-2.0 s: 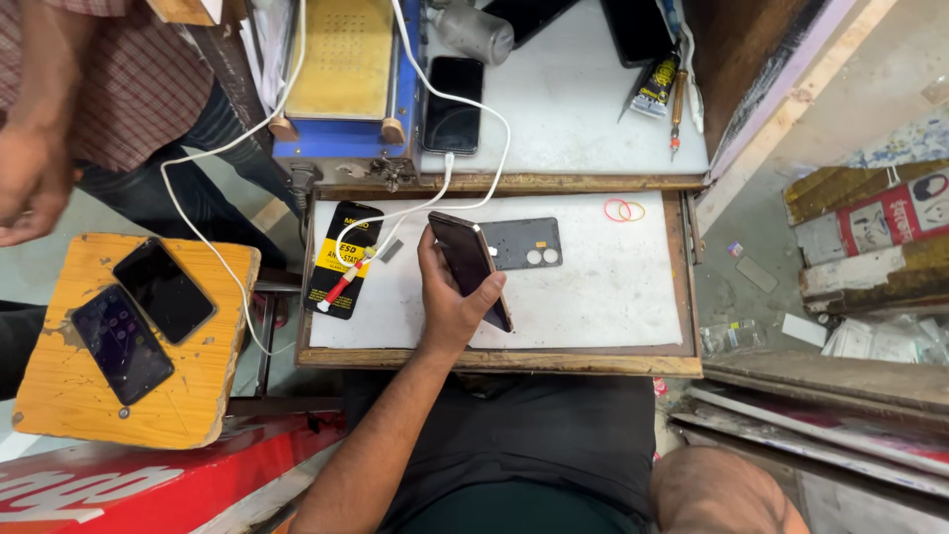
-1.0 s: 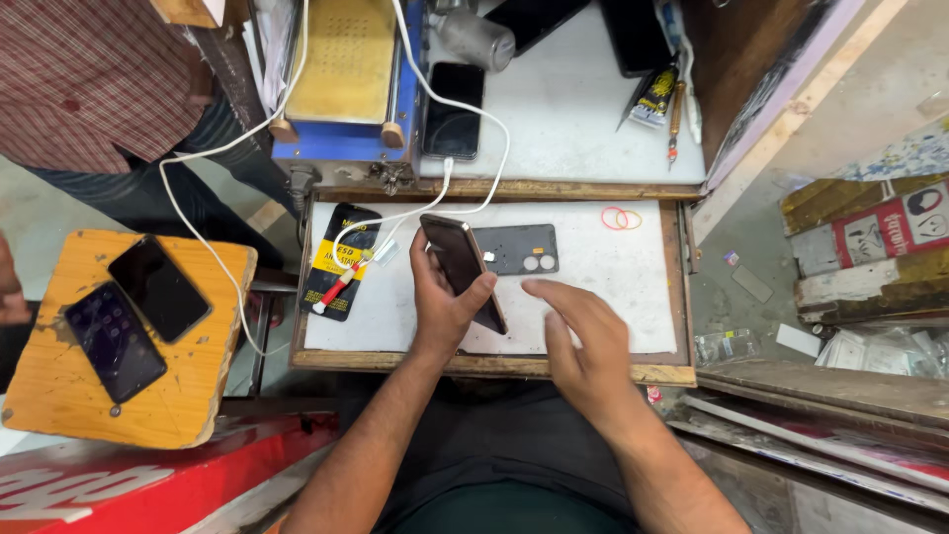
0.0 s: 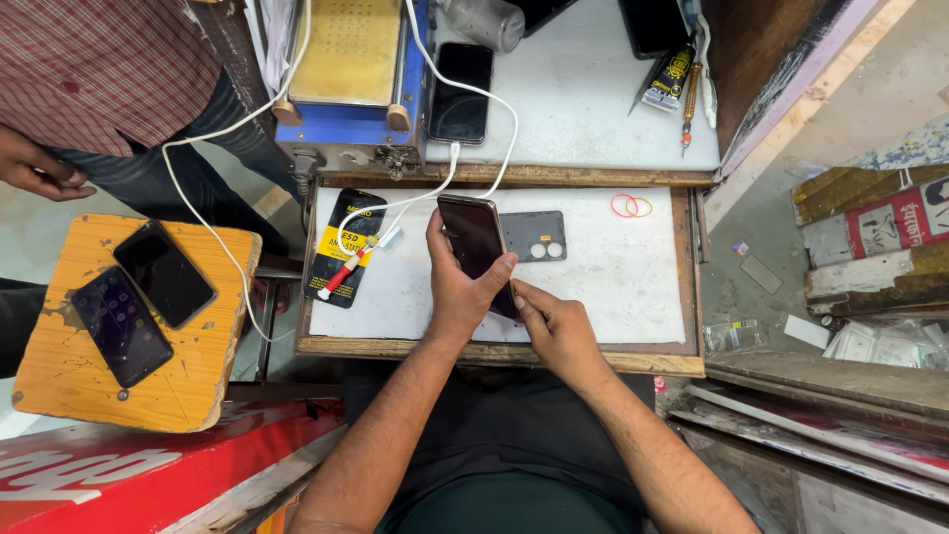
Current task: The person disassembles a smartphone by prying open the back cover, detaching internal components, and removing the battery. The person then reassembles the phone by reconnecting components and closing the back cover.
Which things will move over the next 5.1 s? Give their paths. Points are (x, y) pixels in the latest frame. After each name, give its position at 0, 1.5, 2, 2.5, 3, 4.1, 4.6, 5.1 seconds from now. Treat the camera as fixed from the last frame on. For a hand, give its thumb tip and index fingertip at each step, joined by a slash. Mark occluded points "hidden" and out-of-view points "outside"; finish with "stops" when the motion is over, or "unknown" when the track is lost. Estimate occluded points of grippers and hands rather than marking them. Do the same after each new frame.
black smartphone with silver frame: (479, 252) (426, 242) (491, 219) (523, 231) (539, 256) (553, 296) (537, 294) (554, 303)
left hand: (510, 258)/(451, 207) (455, 245)/(400, 203) (524, 247)/(459, 184) (544, 257)/(499, 199) (552, 280)/(519, 228) (559, 311)/(537, 267) (547, 311)/(522, 263) (548, 313)/(533, 271)
right hand: (517, 302)/(511, 281) (472, 294)/(464, 273) (540, 232)/(529, 204) (572, 238)/(552, 217) (584, 270)/(556, 247) (589, 302)/(562, 275) (571, 300)/(548, 272) (563, 291)/(540, 268)

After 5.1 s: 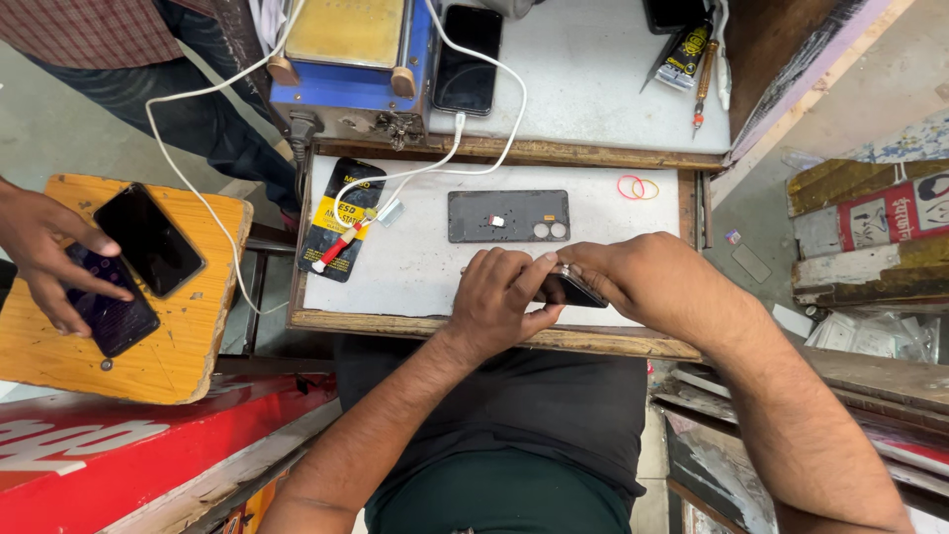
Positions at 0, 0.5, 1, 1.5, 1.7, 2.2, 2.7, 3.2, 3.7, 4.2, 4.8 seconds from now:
black smartphone with silver frame: (569, 288) (530, 242) (512, 247) (536, 255) (546, 256) (554, 261) (577, 272) (582, 282) (583, 287) (604, 286) (638, 274)
thin metal pry blade: (390, 211) hidden hidden hidden hidden (523, 239) (557, 247) (565, 256) (572, 257) (580, 259) hidden
small red-handled tool: (334, 249) (334, 249) (326, 243) (354, 236) (369, 233) (416, 222) stops
left hand: (559, 298)/(551, 253) (440, 194)/(429, 172) (407, 198)/(389, 188) (447, 178)/(433, 179) (429, 150)/(413, 150) (515, 244)/(511, 223) (545, 255)/(567, 230) (553, 267)/(573, 246) (554, 271)/(580, 247) (581, 268)/(585, 251) (618, 264)/(629, 233)
right hand: (581, 275)/(558, 250) (562, 237)/(554, 210) (537, 231)/(523, 224) (568, 232)/(547, 227) (578, 237)/(558, 232) (585, 239)/(564, 236) (610, 247)/(588, 241) (613, 255)/(593, 251) (614, 258)/(597, 254) (635, 252)/(618, 252) (663, 247)/(647, 242)

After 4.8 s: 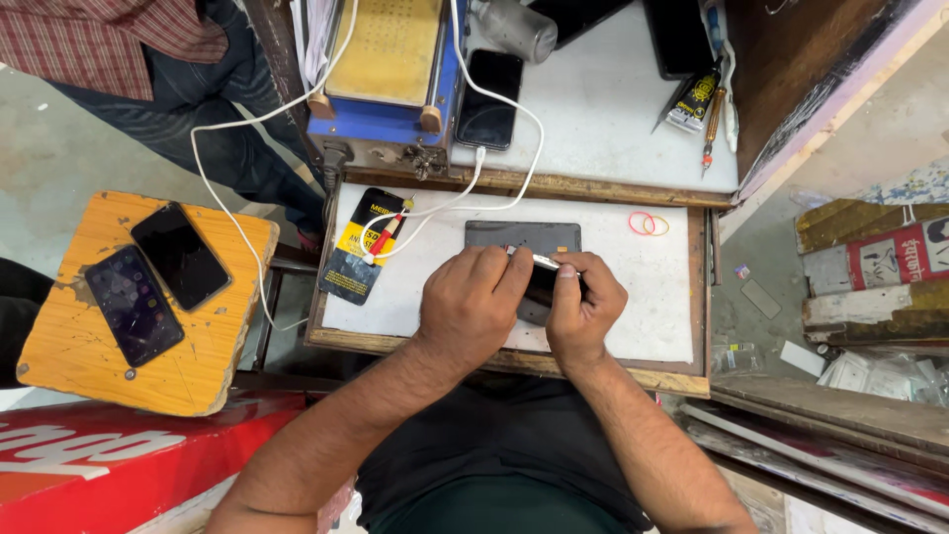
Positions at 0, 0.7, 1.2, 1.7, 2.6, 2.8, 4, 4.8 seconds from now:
black smartphone with silver frame: (540, 286) (557, 294) (573, 297) (562, 304) (558, 300) (557, 299) (567, 290) (595, 316)
left hand: (516, 275)/(522, 249) (527, 277)/(527, 264) (543, 273)/(553, 246) (528, 278)/(529, 259) (532, 276)/(532, 263) (533, 274)/(533, 261) (543, 270)/(549, 246) (524, 249)/(530, 239)
right hand: (568, 265)/(557, 261) (575, 257)/(567, 251) (585, 273)/(587, 259) (585, 275)/(577, 269) (582, 275)/(572, 271) (582, 272)/(570, 270) (586, 253)/(580, 262) (640, 303)/(613, 281)

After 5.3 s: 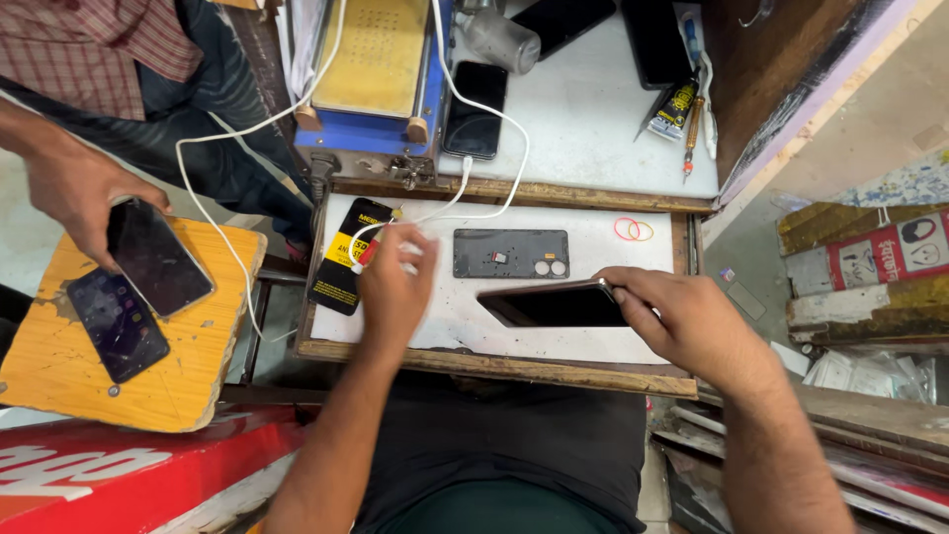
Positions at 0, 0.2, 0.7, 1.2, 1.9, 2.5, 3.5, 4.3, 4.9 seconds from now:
black smartphone with silver frame: (553, 304) (503, 288) (458, 291) (475, 286) (487, 281) (499, 282) (495, 279) (500, 270) (509, 283)
left hand: (439, 240)/(419, 232) (438, 268)/(454, 254) (423, 259)/(414, 262) (465, 257)/(443, 252) (492, 261)/(467, 244) (517, 286)/(476, 218) (521, 324)/(456, 240) (488, 299)/(469, 234) (482, 304)/(482, 251)
right hand: (620, 300)/(605, 274) (581, 300)/(574, 279) (524, 323)/(512, 306) (524, 317)/(506, 294) (503, 274)/(491, 243) (513, 259)/(504, 232) (533, 292)/(518, 240) (546, 283)/(529, 255) (556, 305)/(539, 276)

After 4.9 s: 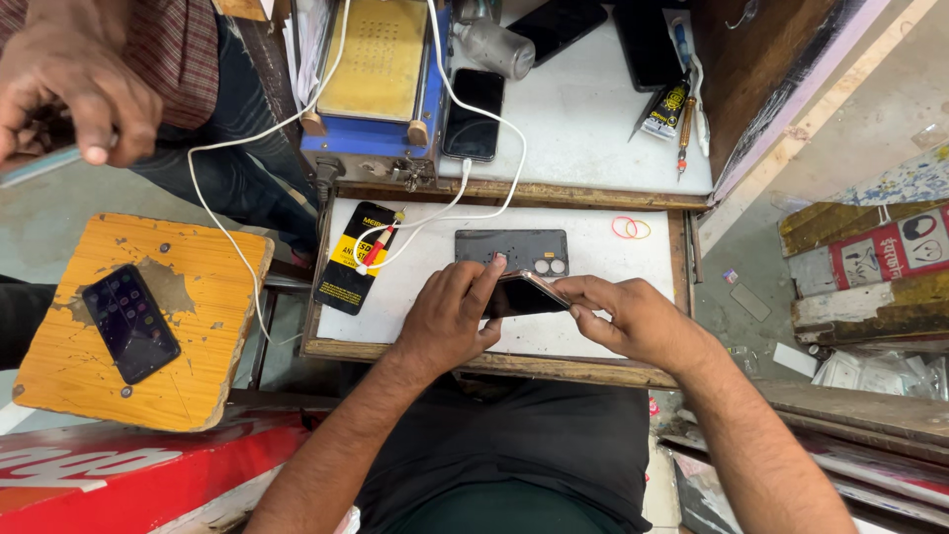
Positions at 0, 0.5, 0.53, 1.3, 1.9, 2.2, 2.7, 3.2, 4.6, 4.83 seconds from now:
black smartphone with silver frame: (526, 294) (551, 319) (546, 310) (549, 262) (545, 260) (548, 262) (552, 263) (549, 263) (539, 266) (540, 266)
left hand: (498, 316)/(500, 261) (510, 330)/(531, 275) (510, 327)/(525, 265) (517, 345)/(516, 281) (509, 325)/(514, 281) (502, 323)/(513, 287) (504, 323)/(515, 287) (505, 324)/(511, 287) (496, 326)/(501, 285) (494, 325)/(500, 287)
right hand: (576, 315)/(557, 286) (561, 303)/(538, 285) (561, 297)/(538, 277) (550, 257)/(584, 218) (532, 267)/(583, 219) (536, 270)/(583, 226) (543, 268)/(583, 230) (536, 269)/(585, 229) (525, 273)/(576, 236) (521, 275)/(581, 235)

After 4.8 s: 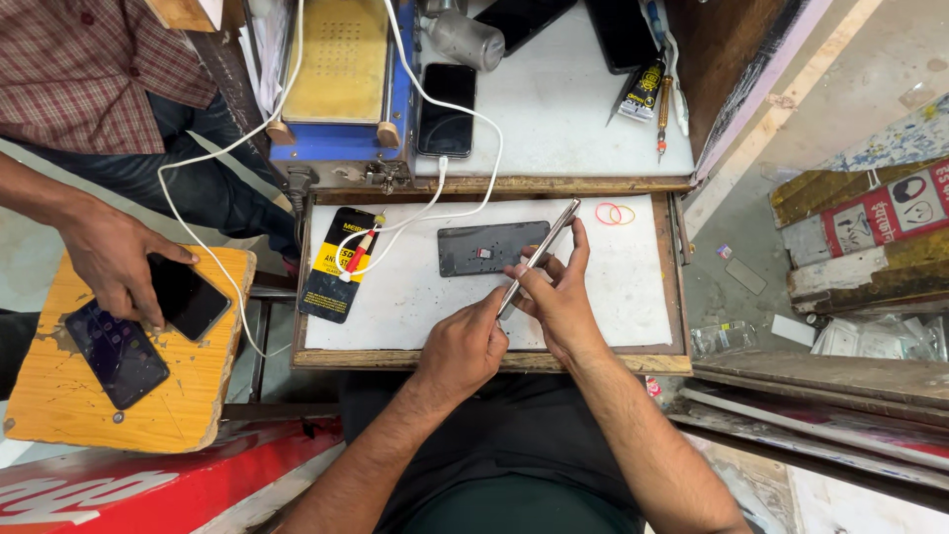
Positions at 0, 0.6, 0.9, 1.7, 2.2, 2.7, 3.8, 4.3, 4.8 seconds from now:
black smartphone with silver frame: (538, 260) (534, 260) (542, 260) (539, 269) (540, 264) (495, 296) (531, 289) (534, 296) (525, 294)
left hand: (495, 325)/(498, 285) (493, 322)/(494, 291) (500, 323)/(504, 291) (501, 325)/(506, 305) (504, 336)/(501, 293) (494, 308)/(482, 286) (557, 313)/(515, 238) (558, 322)/(522, 251) (550, 318)/(505, 242)
right hand: (519, 271)/(579, 224) (515, 271)/(573, 225) (524, 273)/(584, 228) (525, 279)/(590, 224) (527, 277)/(578, 224) (549, 288)/(547, 251) (560, 296)/(544, 289) (569, 308)/(545, 296) (553, 308)/(537, 289)

